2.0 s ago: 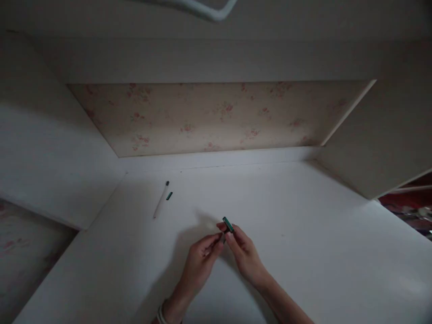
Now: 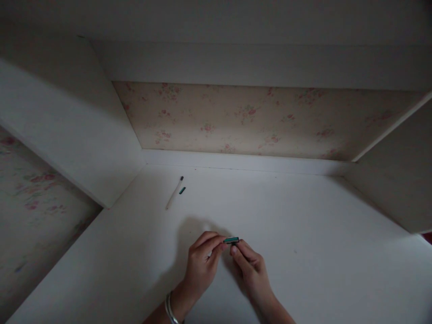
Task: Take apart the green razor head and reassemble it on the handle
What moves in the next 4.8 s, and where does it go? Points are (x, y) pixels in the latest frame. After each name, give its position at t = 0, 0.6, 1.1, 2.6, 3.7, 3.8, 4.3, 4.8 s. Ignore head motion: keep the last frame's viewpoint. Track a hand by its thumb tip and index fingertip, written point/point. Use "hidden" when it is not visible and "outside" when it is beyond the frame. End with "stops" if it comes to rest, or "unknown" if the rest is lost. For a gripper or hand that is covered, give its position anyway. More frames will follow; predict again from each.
green razor head: (232, 240) (232, 239) (231, 237) (219, 228) stops
black and silver razor handle: (236, 248) (236, 246) (237, 244) (243, 255) (245, 252) (248, 248) (284, 230) (249, 237)
left hand: (223, 244)/(229, 242) (222, 243)/(229, 241) (222, 240)/(229, 236) (213, 232)/(217, 228) stops
right hand: (233, 248)/(227, 248) (233, 247)/(226, 249) (232, 248)/(227, 245) (243, 240)/(238, 248) (245, 241)/(237, 254) (249, 237)/(239, 238) (282, 232)/(276, 224) (249, 236)/(245, 233)

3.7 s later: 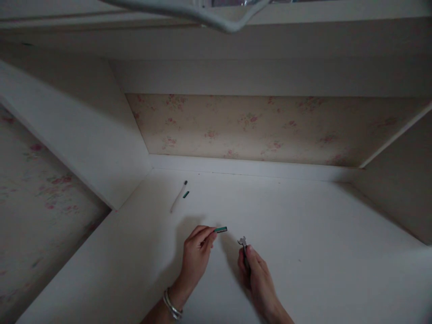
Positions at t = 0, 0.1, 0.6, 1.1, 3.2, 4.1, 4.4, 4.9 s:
black and silver razor handle: (246, 257) (249, 253) (286, 237) (250, 243) (247, 243) stops
white toothbrush: (178, 197) (178, 197) (178, 197) (178, 197) (205, 206) (257, 242) (242, 253) (241, 253)
left hand: (215, 234)/(218, 231) (215, 234)/(218, 231) (216, 236)/(219, 233) (216, 236)/(219, 233) (213, 227)/(215, 226) (218, 235)/(219, 233) (219, 237)/(220, 235) (221, 239)/(225, 236)
right hand: (246, 245)/(239, 259) (250, 242)/(240, 243) (284, 239)/(279, 230) (251, 242)/(247, 239) (207, 231)/(202, 226) (260, 257)/(255, 247) (253, 264)/(244, 253) (252, 263)/(243, 256)

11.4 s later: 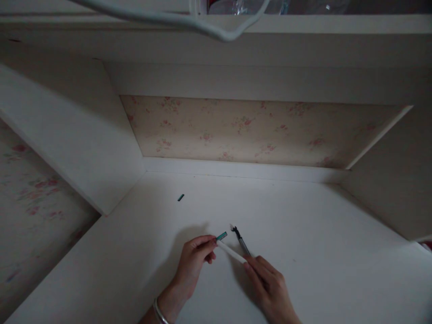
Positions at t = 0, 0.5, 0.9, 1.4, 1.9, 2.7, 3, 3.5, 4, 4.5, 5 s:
green razor head: (221, 236) (221, 236) (225, 239) (234, 253) (232, 246) (228, 244) (228, 244) (229, 247) (229, 246) (233, 245) (262, 243)
white toothbrush: (236, 256) (239, 254) (257, 241) (242, 249) (248, 259) (247, 263) (244, 267) (254, 258) (252, 259) (249, 264) (307, 248)
left hand: (217, 241)/(219, 239) (217, 241)/(219, 241) (219, 243)/(222, 243) (230, 254)/(233, 255) (227, 248)/(230, 249) (223, 249)/(225, 247) (223, 249)/(223, 246) (224, 251)/(226, 250) (225, 249)/(227, 251) (229, 252)/(230, 249) (259, 245)/(259, 245)
right hand: (249, 266)/(241, 259) (251, 266)/(243, 259) (259, 255)/(252, 246) (236, 256)/(229, 251) (262, 266)/(255, 272) (259, 273)/(255, 285) (257, 273)/(251, 279) (263, 269)/(258, 279) (264, 271)/(258, 277) (263, 279)/(255, 275) (311, 266)/(302, 259)

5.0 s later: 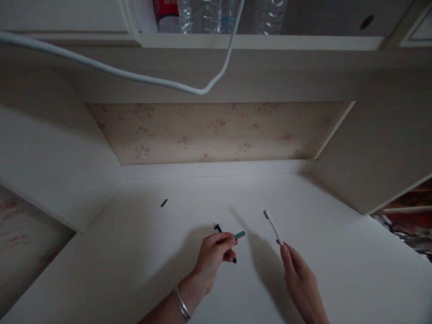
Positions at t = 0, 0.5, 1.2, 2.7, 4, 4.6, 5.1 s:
green razor head: (239, 236) (271, 215) (275, 215) stops
black and silver razor handle: (225, 241) (225, 241) (225, 241) (225, 241) hidden (215, 251) (212, 253)
white toothbrush: (277, 234) (293, 221) (289, 222) (288, 228) stops
green razor head: (164, 202) (164, 202) (164, 202) (162, 204) (195, 241) (201, 239) (198, 242)
left hand: (235, 238)/(236, 238) (271, 215)/(270, 214) (276, 218)/(277, 220) (161, 204)/(164, 207) (197, 241)/(199, 236) (205, 244)/(208, 232) (198, 241)/(198, 229)
right hand: (281, 250)/(276, 245) (296, 230)/(294, 223) (294, 227)/(295, 234) (234, 239)/(230, 237) unknown

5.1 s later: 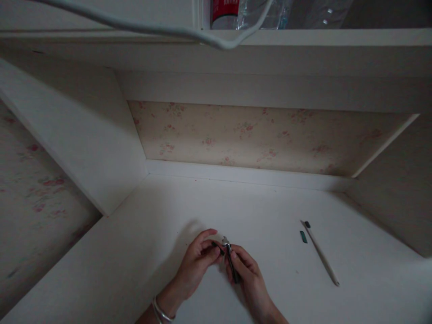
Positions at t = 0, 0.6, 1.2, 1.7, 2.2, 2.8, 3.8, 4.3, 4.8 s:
black and silver razor handle: (232, 263) (237, 263) (235, 263) (246, 256) (247, 257) (236, 262) (228, 255) stops
green razor head: (218, 248) (215, 242) (223, 244) (226, 247) (229, 250) (223, 246) (219, 244) stops
left hand: (219, 248)/(217, 233) (215, 240)/(215, 230) (224, 252)/(226, 242) (228, 256)/(231, 248) (223, 252)/(228, 247) (222, 251)/(222, 237) (214, 248)/(220, 237) (215, 249)/(220, 237) (213, 246)/(219, 238)
right hand: (233, 251)/(223, 253) (234, 248)/(228, 257) (232, 254)/(226, 265) (233, 250)/(229, 243) (233, 250)/(229, 251) (227, 259)/(221, 260) (231, 261)/(222, 268) (230, 262)/(223, 275) (231, 262)/(226, 277)

